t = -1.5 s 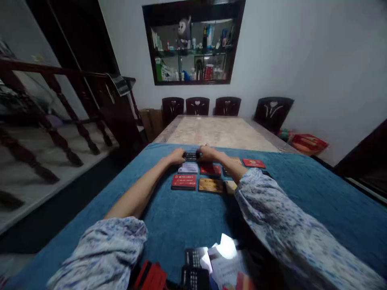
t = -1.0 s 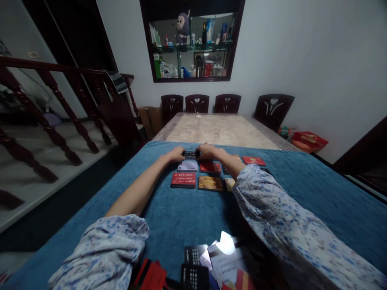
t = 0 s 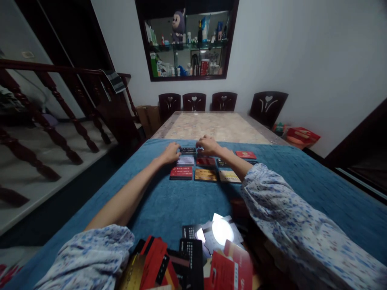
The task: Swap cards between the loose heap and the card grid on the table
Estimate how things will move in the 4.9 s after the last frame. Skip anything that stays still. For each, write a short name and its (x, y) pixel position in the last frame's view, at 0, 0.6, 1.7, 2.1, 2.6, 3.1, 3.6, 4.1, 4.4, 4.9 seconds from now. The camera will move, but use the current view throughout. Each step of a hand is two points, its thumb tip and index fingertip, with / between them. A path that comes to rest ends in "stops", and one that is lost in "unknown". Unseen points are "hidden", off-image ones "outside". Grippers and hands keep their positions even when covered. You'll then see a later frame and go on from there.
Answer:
pale lavender card: (218, 233) (218, 233) (221, 227) (220, 225) (220, 225) (218, 220) (212, 211) stops
left hand: (180, 154)/(181, 151) (184, 166)/(185, 168) (214, 216)/(213, 212) (212, 236)/(206, 222) (213, 236)/(206, 223) (212, 222)/(203, 219) (204, 209)/(199, 215) (199, 211)/(205, 218) (203, 213)/(208, 204) (204, 217)/(207, 210)
right hand: (199, 151)/(196, 149) (209, 164)/(208, 166) (225, 205)/(221, 203) (227, 228)/(221, 214) (225, 217)/(220, 214) (222, 204)/(216, 198) (217, 211)/(217, 205) (214, 227)/(213, 206) (221, 220)/(210, 205) (227, 220)/(219, 205)

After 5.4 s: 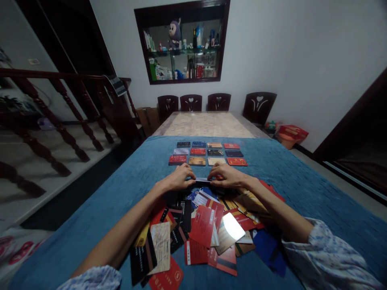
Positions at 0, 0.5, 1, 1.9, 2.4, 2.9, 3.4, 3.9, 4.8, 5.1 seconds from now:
pale lavender card: (202, 180) (201, 173) (200, 171) (199, 172) (199, 173) (199, 174) (191, 164) (183, 153) (180, 149) (181, 150)
left hand: (194, 183)/(196, 182) (192, 174)/(197, 173) (189, 174)/(196, 169) (192, 180)/(194, 167) (191, 180)/(195, 169) (190, 181)/(194, 172) (183, 171)/(188, 162) (177, 159)/(181, 154) (175, 154)/(178, 151) (174, 155)/(177, 153)
right hand: (211, 184)/(208, 183) (210, 171)/(207, 175) (210, 172)/(206, 168) (209, 177)/(204, 166) (207, 179)/(203, 168) (207, 182)/(203, 171) (200, 172)/(198, 164) (192, 160)/(191, 155) (187, 155)/(188, 152) (187, 156)/(188, 153)

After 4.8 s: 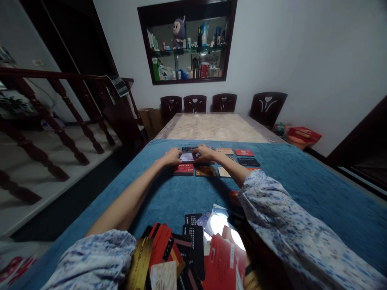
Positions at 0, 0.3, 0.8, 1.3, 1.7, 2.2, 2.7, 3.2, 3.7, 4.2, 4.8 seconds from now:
red card with white text: (235, 196) (235, 196) (235, 196) (235, 196) (235, 196) (235, 196) (235, 196) (235, 196) (245, 199) (244, 197) (245, 191)
left hand: (179, 162)/(183, 157) (179, 162)/(182, 160) (178, 162)/(181, 162) (178, 162)/(183, 160) (178, 159)/(182, 154) (184, 162)/(187, 160) (197, 173)/(200, 172) (226, 194)/(226, 192) (242, 205)/(238, 203) (240, 203)/(233, 206) (235, 190)/(232, 197)
right hand: (194, 163)/(195, 159) (193, 163)/(194, 159) (193, 163)/(194, 160) (194, 163)/(193, 160) (198, 160)/(195, 156) (212, 162)/(211, 164) (228, 176)/(229, 180) (248, 193)/(245, 192) (249, 204)/(246, 197) (253, 204)/(249, 199) (256, 193)/(247, 191)

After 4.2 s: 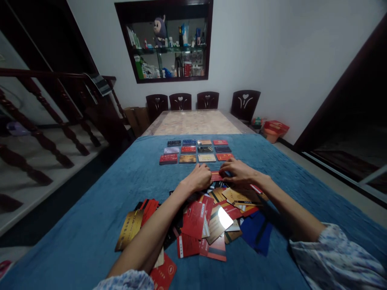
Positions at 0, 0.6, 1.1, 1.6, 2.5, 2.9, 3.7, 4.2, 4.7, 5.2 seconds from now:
red card with white text: (216, 176) (217, 171) (215, 170) (216, 164) (218, 167) (215, 168) (210, 167) stops
left hand: (213, 180)/(209, 183) (208, 170)/(207, 176) (204, 169)/(208, 170) (204, 167)/(209, 168) (203, 166)/(210, 162) (205, 169)/(210, 165) (198, 168)/(204, 163) (200, 174)/(203, 165) stops
right hand: (223, 180)/(221, 177) (225, 172)/(219, 172) (224, 171)/(222, 171) (222, 167)/(219, 165) (219, 165)/(216, 164) (217, 167)/(213, 165) (219, 169)/(213, 163) (218, 170)/(213, 162) (218, 173)/(213, 161) (216, 174)/(211, 163)

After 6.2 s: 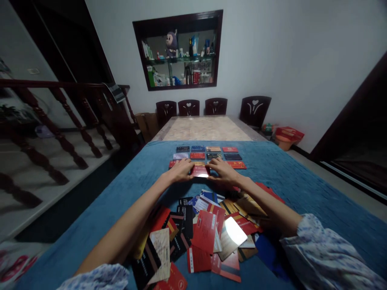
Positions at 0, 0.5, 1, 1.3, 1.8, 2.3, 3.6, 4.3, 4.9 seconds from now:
red card with white text: (200, 172) (186, 165) (178, 164) stops
left hand: (192, 177)/(195, 171) (179, 171)/(182, 166) (172, 169)/(174, 165) (171, 169)/(174, 168) (170, 169)/(173, 167) (171, 170)/(175, 167) (171, 170)/(175, 159) (185, 174)/(191, 165) (228, 188)/(233, 181)
right hand: (207, 178)/(205, 169) (193, 172)/(192, 166) (185, 169)/(185, 164) (184, 169)/(185, 165) (185, 170)/(185, 165) (186, 170)/(186, 164) (195, 166)/(191, 158) (223, 169)/(222, 170) (258, 183)/(256, 185)

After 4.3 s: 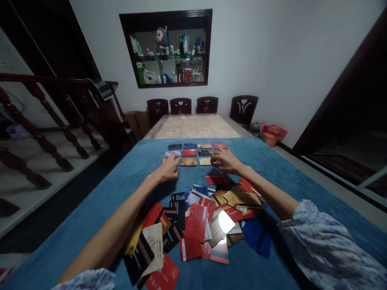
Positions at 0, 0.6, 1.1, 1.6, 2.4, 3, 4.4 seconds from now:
red card with gold emblem: (249, 186) (249, 186) (251, 183) (258, 185) (260, 184) (260, 179) (257, 174)
left hand: (177, 171)/(183, 162) (218, 182)/(223, 176) (240, 184)/(243, 182) (247, 189)/(256, 187) (242, 184)/(251, 184) (238, 180)/(246, 181) (237, 176)/(244, 172)
right hand: (213, 165)/(212, 165) (245, 176)/(244, 178) (251, 185)/(255, 183) (255, 193)/(253, 184) unknown

